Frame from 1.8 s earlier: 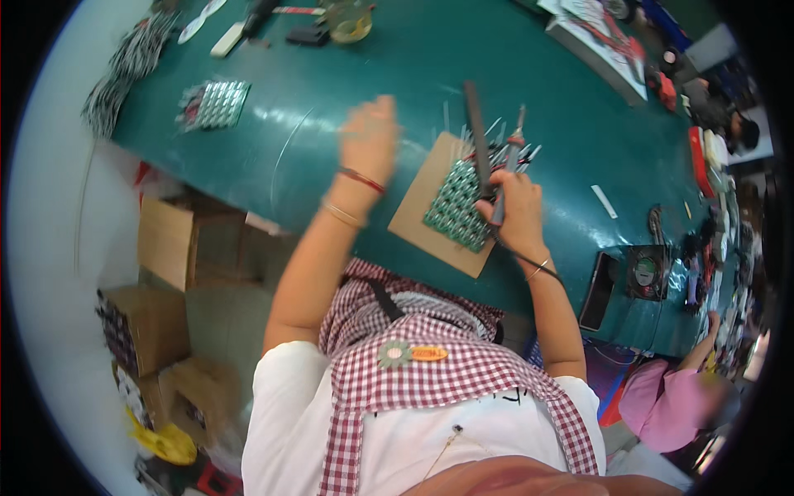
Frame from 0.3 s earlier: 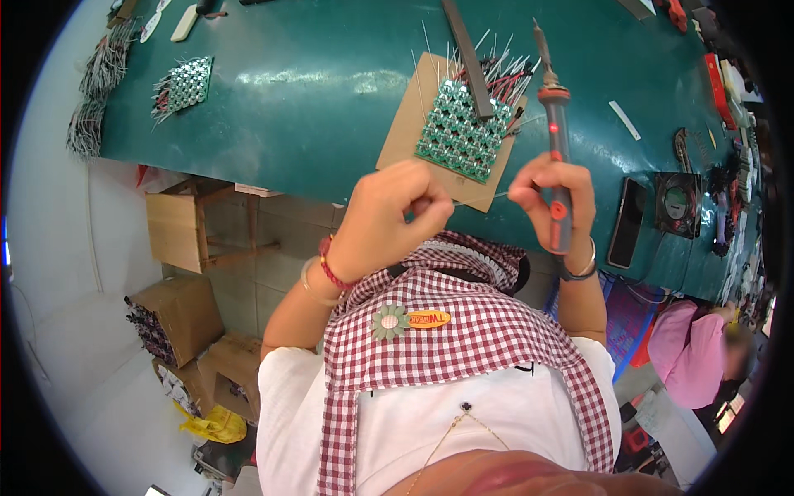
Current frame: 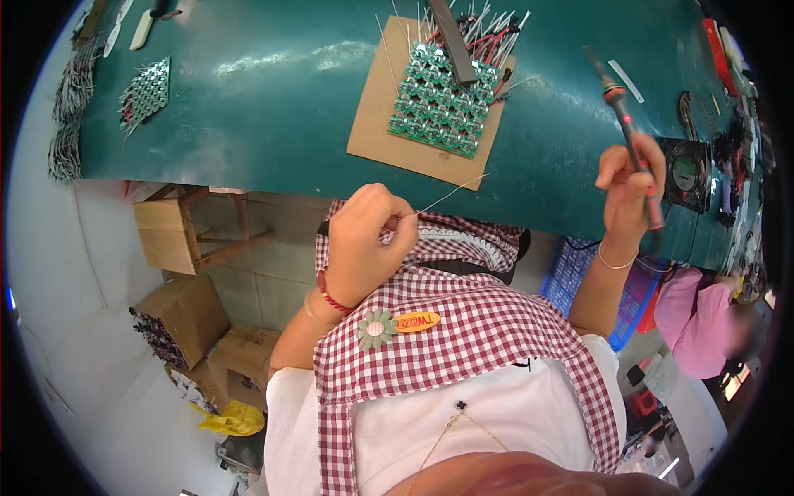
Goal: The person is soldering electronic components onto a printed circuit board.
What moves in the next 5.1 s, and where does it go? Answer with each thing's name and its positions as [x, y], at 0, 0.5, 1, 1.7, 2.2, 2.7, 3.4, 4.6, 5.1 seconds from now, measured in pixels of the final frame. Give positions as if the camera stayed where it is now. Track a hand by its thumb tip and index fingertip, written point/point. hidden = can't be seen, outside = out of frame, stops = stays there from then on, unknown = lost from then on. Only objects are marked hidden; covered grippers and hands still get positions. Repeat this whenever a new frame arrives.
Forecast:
gray and red soldering iron: [627, 123] [568, 172] [555, 168] [555, 169] [550, 165] [538, 170] [543, 167] [525, 164] [519, 159]
thin solder wire: [444, 197] [437, 195] [439, 189] [445, 182] [432, 176] [436, 172] [438, 170] [431, 162] [412, 159]
left hand: [404, 216]/[400, 218] [418, 208]/[417, 206] [419, 206]/[419, 204] [422, 201]/[424, 201] [412, 197]/[410, 196] [415, 190]/[415, 190] [418, 188]/[417, 187] [414, 176]/[412, 175] [398, 174]/[393, 172]
right hand: [632, 181]/[629, 137] [586, 177]/[572, 161] [570, 178]/[555, 163] [571, 180]/[557, 163] [567, 177]/[553, 157] [551, 189]/[542, 166] [556, 187]/[546, 163] [542, 183]/[530, 162] [536, 178]/[526, 156]

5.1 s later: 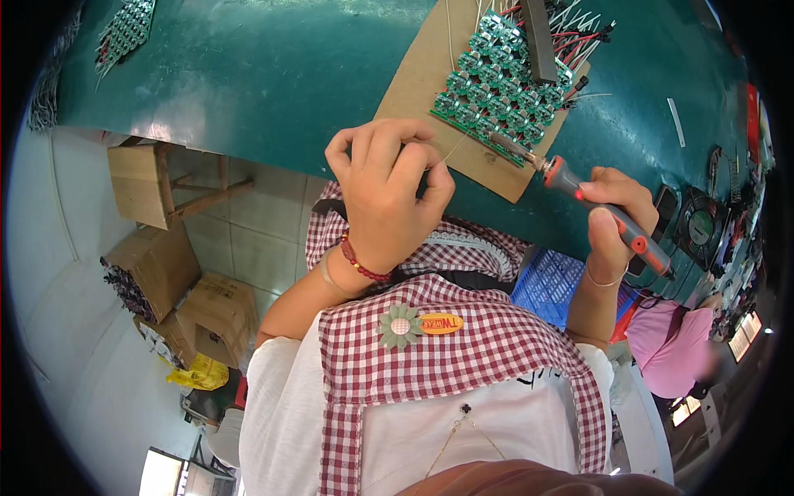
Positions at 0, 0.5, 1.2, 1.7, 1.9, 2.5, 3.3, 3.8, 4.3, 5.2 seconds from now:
gray and red soldering iron: [579, 190] [565, 184] [553, 171] [569, 183] [550, 176] [583, 145] [505, 211] [500, 206] [528, 223] [538, 218]
thin solder wire: [452, 150] [456, 143] [438, 132] [437, 130] [443, 131] [457, 158] [407, 124] [414, 121] [417, 121] [426, 128]
left hand: [429, 163]/[427, 163] [432, 150]/[433, 152] [421, 144]/[417, 144] [422, 144]/[413, 145] [430, 140]/[422, 143] [442, 180]/[430, 172] [393, 129]/[391, 126] [402, 125]/[397, 125] [404, 126]/[401, 124] [413, 129]/[406, 130]
right hand: [593, 218]/[588, 188] [577, 215]/[572, 184] [567, 202]/[562, 171] [582, 212]/[579, 181] [561, 204]/[557, 175] [574, 234]/[585, 169] [497, 231]/[509, 203] [495, 225]/[506, 198] [530, 238]/[540, 209] [540, 235]/[550, 209]

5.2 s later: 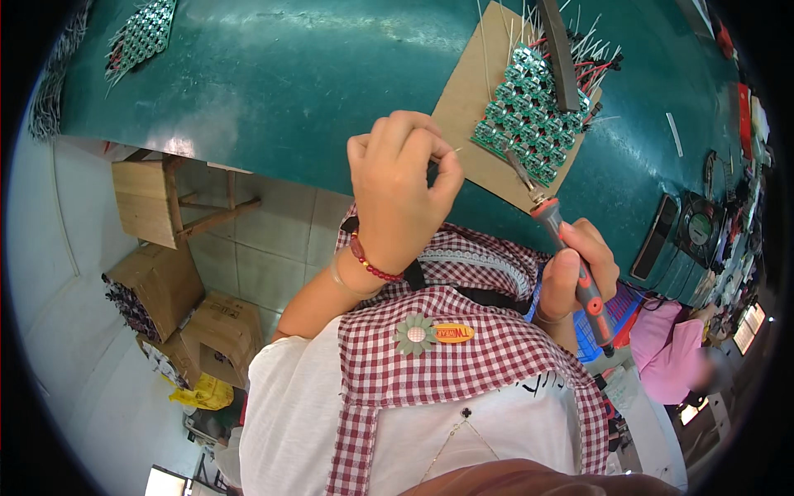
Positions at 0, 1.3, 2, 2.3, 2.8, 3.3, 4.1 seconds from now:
gray and red soldering iron: [558, 231] [554, 242] [557, 244] [573, 252] [562, 245] [570, 252] [604, 241]
thin solder wire: [455, 151] hidden [497, 159] [502, 163] [507, 168] [513, 173] [506, 176]
left hand: [442, 153]/[438, 154] [483, 160]/[480, 163] [483, 162]/[481, 167] [500, 172]/[492, 177] [503, 168]/[493, 172] [501, 174]/[494, 172] [493, 177]/[480, 174]
right hand: [560, 245]/[568, 222] [556, 254]/[561, 233] [558, 261]/[565, 239] [574, 267]/[579, 247] [559, 259]/[565, 240] [578, 271]/[580, 246] [596, 285]/[611, 254]

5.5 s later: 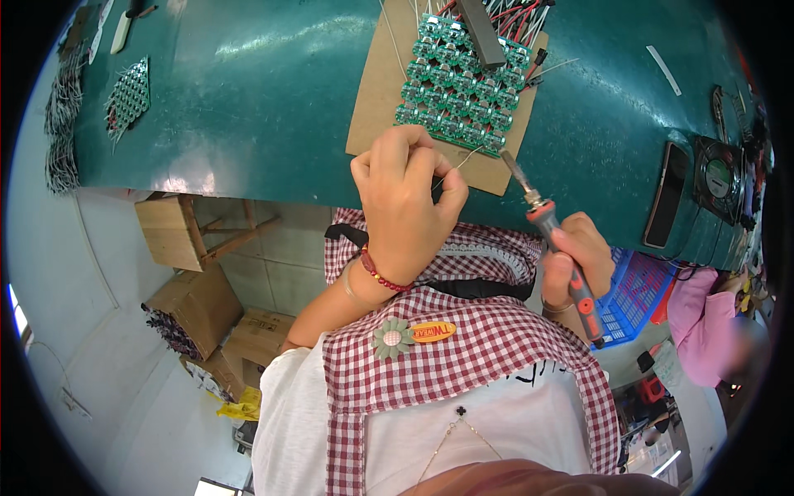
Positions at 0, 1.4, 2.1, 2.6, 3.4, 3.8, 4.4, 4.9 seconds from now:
gray and red soldering iron: [552, 236] [610, 147] [618, 148] [602, 146] [586, 140] [600, 146] [568, 130] [564, 116]
thin solder wire: [459, 165] hidden hidden hidden hidden hidden [514, 204] [468, 177]
left hand: [445, 174]/[438, 173] [472, 149]/[470, 147] [468, 146]/[471, 145] [475, 136]/[476, 136] [457, 131]/[455, 134] [452, 132]/[452, 131] [496, 205]/[485, 201] [463, 160]/[454, 162]
right hand: [546, 252]/[550, 230] [627, 140]/[616, 136] [632, 144]/[622, 137] [615, 140]/[607, 136] [600, 133]/[591, 131] [616, 145]/[608, 141] [545, 182]/[566, 153] [546, 178]/[552, 138]

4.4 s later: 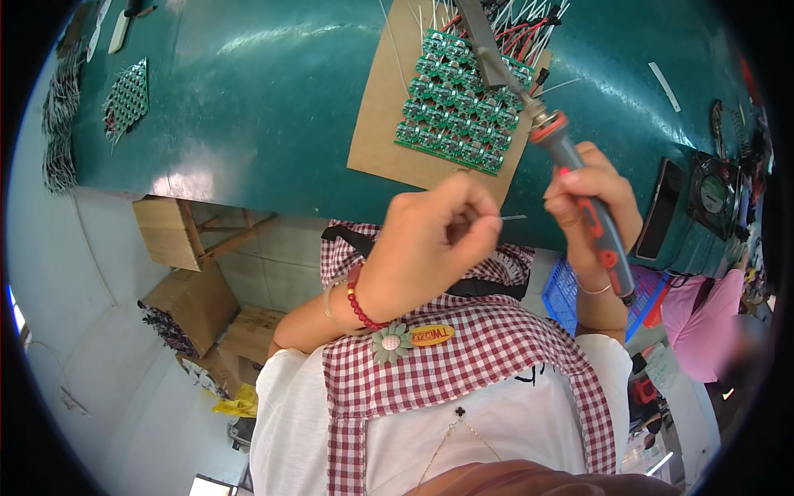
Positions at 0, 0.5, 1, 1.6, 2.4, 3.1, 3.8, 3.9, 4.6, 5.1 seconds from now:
gray and red soldering iron: [563, 151] [561, 136] [616, 147] [573, 154] [570, 149] [572, 152] [560, 142] [557, 141] [553, 142] [548, 132]
thin solder wire: [509, 218] [465, 192] [422, 168] [435, 166] [435, 162] [438, 161] [420, 154] [421, 154] [428, 149] [412, 142]
left hand: [491, 219]/[481, 215] [460, 174]/[451, 176] [397, 180]/[396, 184] [417, 183]/[407, 189] [414, 174]/[412, 180] [415, 175]/[413, 182] [404, 171]/[396, 180] [404, 170]/[396, 178] [412, 160]/[410, 168] [392, 155]/[391, 162]
right hand: [539, 199]/[560, 175] [540, 196]/[548, 158] [630, 205]/[620, 153] [594, 161]/[570, 149] [591, 158]/[568, 149] [590, 163]/[569, 153] [580, 147]/[556, 139] [577, 147]/[554, 137] [573, 151]/[553, 139] [570, 145]/[548, 131]

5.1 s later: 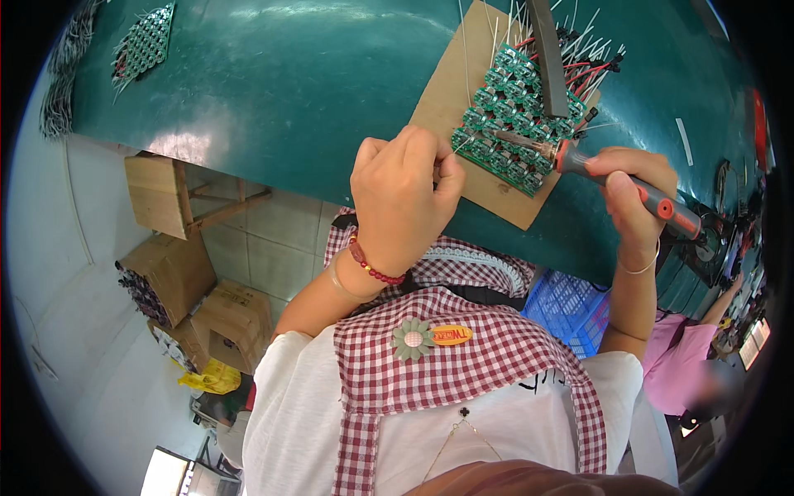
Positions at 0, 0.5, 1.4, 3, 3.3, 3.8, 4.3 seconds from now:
gray and red soldering iron: [592, 167] [577, 164] [560, 202] [527, 218] [576, 208] [591, 191] [539, 229]
left hand: [436, 155]/[437, 162] [444, 147]/[443, 157] [443, 142]/[436, 147] [452, 134]/[446, 140] [445, 140]/[428, 142] [469, 196]/[456, 199] [447, 156]/[436, 165]
right hand: [610, 184]/[591, 166] [593, 175]/[573, 164] [565, 214]/[558, 192] [526, 235]/[530, 212] [555, 271]/[581, 234] [543, 226]/[575, 215] [531, 239]/[540, 216]

